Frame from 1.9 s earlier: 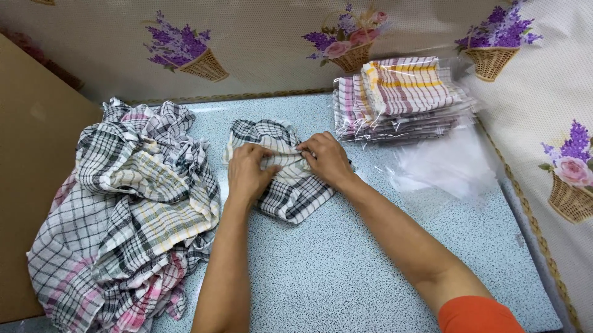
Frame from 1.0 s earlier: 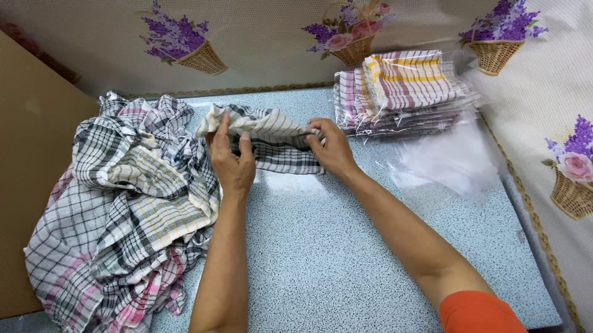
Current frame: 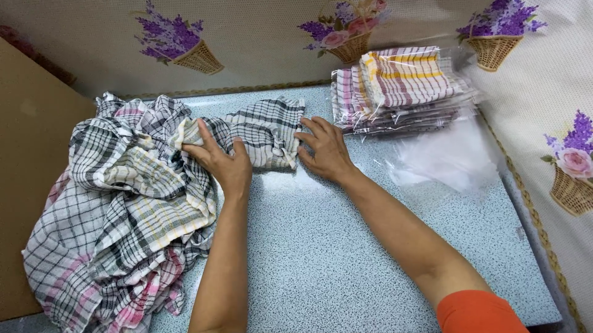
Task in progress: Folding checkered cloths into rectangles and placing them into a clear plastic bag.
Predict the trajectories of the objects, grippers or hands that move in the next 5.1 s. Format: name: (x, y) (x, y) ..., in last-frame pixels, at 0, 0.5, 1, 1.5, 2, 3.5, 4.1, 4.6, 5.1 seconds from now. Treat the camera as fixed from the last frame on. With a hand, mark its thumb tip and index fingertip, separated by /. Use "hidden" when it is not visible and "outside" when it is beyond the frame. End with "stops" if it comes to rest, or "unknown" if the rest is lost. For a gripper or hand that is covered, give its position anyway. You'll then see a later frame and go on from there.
black and white checkered cloth: (254, 135) (256, 138) (250, 132) (249, 135) (249, 137) (236, 138) (240, 138) (258, 147) (247, 158)
left hand: (237, 142)/(199, 119) (230, 135)/(227, 128) (276, 155)/(268, 152) (216, 129)/(204, 136) (207, 130)/(201, 141) (277, 146)/(274, 141) (276, 156)/(280, 144) (293, 186)/(291, 186) (299, 159)/(291, 144)
right hand: (300, 148)/(296, 136) (296, 147)/(303, 144) (299, 150)/(299, 132) (306, 150)/(303, 128) (305, 148)/(303, 142) (288, 156)/(283, 145) (304, 132)/(304, 125) (311, 130)/(310, 121) (301, 137)/(301, 121)

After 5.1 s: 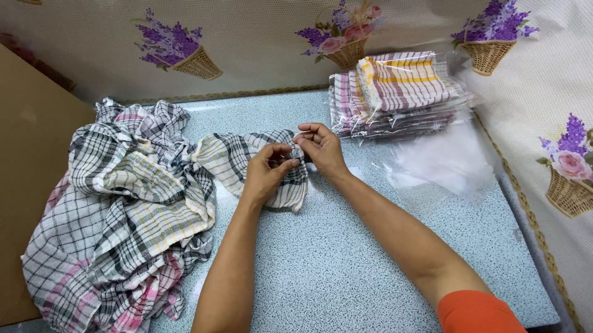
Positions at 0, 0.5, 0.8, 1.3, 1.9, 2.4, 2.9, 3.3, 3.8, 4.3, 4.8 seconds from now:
black and white checkered cloth: (246, 162) (243, 162) (241, 163) (240, 163) (280, 173) (296, 211) (299, 214) (298, 202) (294, 205) (298, 186) (292, 177)
left hand: (298, 163)/(289, 148) (292, 159)/(289, 148) (278, 151)/(278, 149) (285, 153)/(276, 149) (280, 161)/(267, 144) (278, 159)/(267, 130) (263, 151)/(262, 142) (247, 147)/(250, 144) (228, 143)/(227, 147) (218, 148)/(217, 151) (212, 139)/(204, 133)
right hand: (300, 141)/(300, 125) (295, 150)/(303, 126) (294, 150)/(299, 133) (293, 149)/(295, 131) (299, 144)/(301, 140) (289, 165)/(294, 155) (294, 166)/(300, 155) (297, 154)/(290, 137) (286, 187)/(288, 177) (297, 155)/(299, 143) (307, 146)/(304, 138)

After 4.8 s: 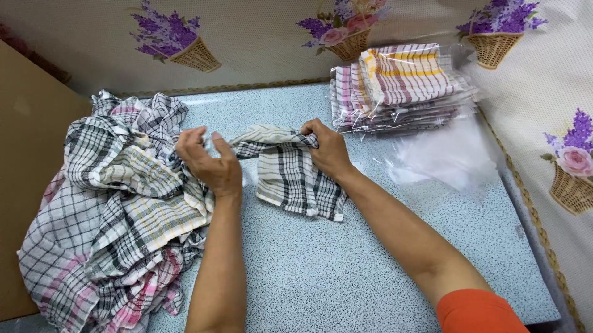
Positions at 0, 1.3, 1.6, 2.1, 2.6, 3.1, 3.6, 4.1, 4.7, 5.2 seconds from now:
left hand: (210, 133)/(203, 126) (235, 150)/(233, 150) (196, 137)/(195, 139) (284, 155)/(272, 131) (263, 150)/(259, 146) (267, 150)/(259, 151) (259, 142)/(254, 143) (278, 144)/(278, 143) (277, 149)/(281, 141) (286, 153)/(277, 148)
right hand: (307, 141)/(304, 133) (310, 131)/(306, 126) (313, 135)/(305, 134) (300, 142)/(298, 144) (301, 139)/(300, 136) (307, 137)/(304, 129) (310, 129)/(309, 125) (292, 140)/(294, 125) (294, 146)/(292, 141) (303, 132)/(297, 128)

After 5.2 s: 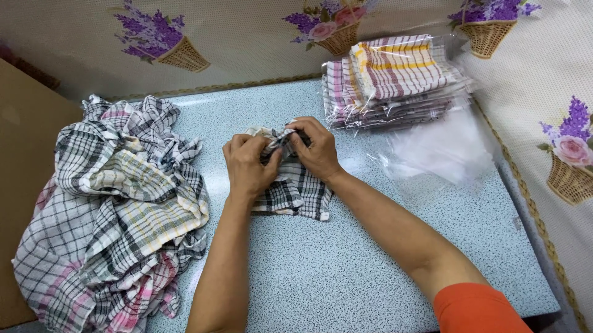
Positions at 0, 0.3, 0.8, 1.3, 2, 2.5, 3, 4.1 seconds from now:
black and white checkered cloth: (286, 177) (286, 173) (285, 179) (283, 180) (281, 181) (257, 169) (249, 155) (293, 173)
left hand: (278, 152)/(269, 147) (269, 151)/(260, 154) (268, 150)/(263, 131) (273, 149)/(268, 126) (270, 150)/(270, 145) (207, 124)/(201, 124) (163, 134)/(159, 140) (238, 146)/(237, 139)
right hand: (294, 130)/(288, 127) (310, 121)/(303, 115) (286, 140)/(283, 134) (284, 142)/(283, 126) (281, 149)/(283, 131) (279, 171)/(285, 164) (313, 135)/(312, 133) (318, 149)/(317, 132)

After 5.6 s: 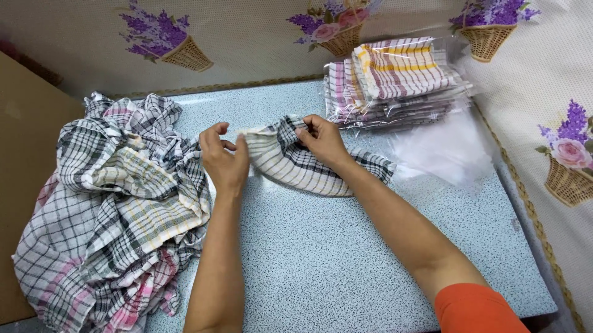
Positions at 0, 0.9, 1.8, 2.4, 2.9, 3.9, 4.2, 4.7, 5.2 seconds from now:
black and white checkered cloth: (301, 162) (285, 168) (292, 157) (285, 144) (285, 138) (277, 132) (277, 133) (276, 131) (279, 116)
left hand: (238, 139)/(225, 127) (225, 125)/(238, 123) (273, 167)/(257, 128) (261, 148)/(245, 131) (287, 157)/(281, 138) (257, 137)/(250, 134) (274, 159)/(258, 135) (263, 153)/(255, 136) (285, 158)/(264, 128)
right hand: (299, 130)/(301, 124) (295, 129)/(290, 132) (301, 127)/(303, 111) (298, 139)/(301, 98) (298, 139)/(309, 94) (275, 160)/(281, 128) (274, 160)/(281, 129) (275, 157)/(283, 128) (285, 145)/(279, 143)

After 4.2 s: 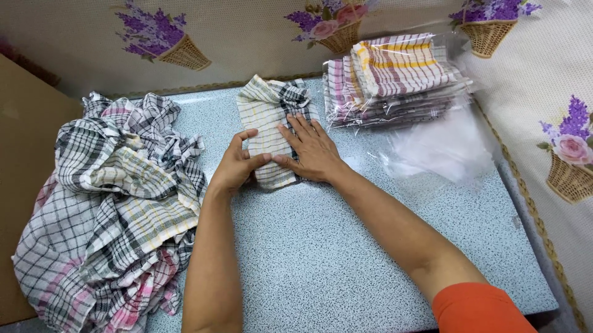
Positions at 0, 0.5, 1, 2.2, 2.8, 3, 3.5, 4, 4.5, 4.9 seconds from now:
black and white checkered cloth: (275, 131) (275, 130) (277, 114) (269, 118) (267, 114) (268, 115) (262, 125) (256, 134) (270, 145) (270, 139)
left hand: (272, 157)/(257, 133) (261, 152)/(253, 135) (283, 156)/(262, 127) (236, 140)/(242, 126) (277, 147)/(271, 143) (280, 150)/(277, 144) (208, 147)/(202, 121) (247, 143)/(233, 154) (279, 164)/(272, 142) (257, 156)/(264, 135)
right hand: (272, 159)/(279, 127) (273, 156)/(281, 127) (284, 144)/(278, 142) (291, 140)/(295, 137) (281, 141)/(285, 137) (283, 149)/(285, 147) (276, 147)/(277, 137) (285, 141)/(289, 136) (302, 127)/(300, 107) (301, 124)/(302, 115)

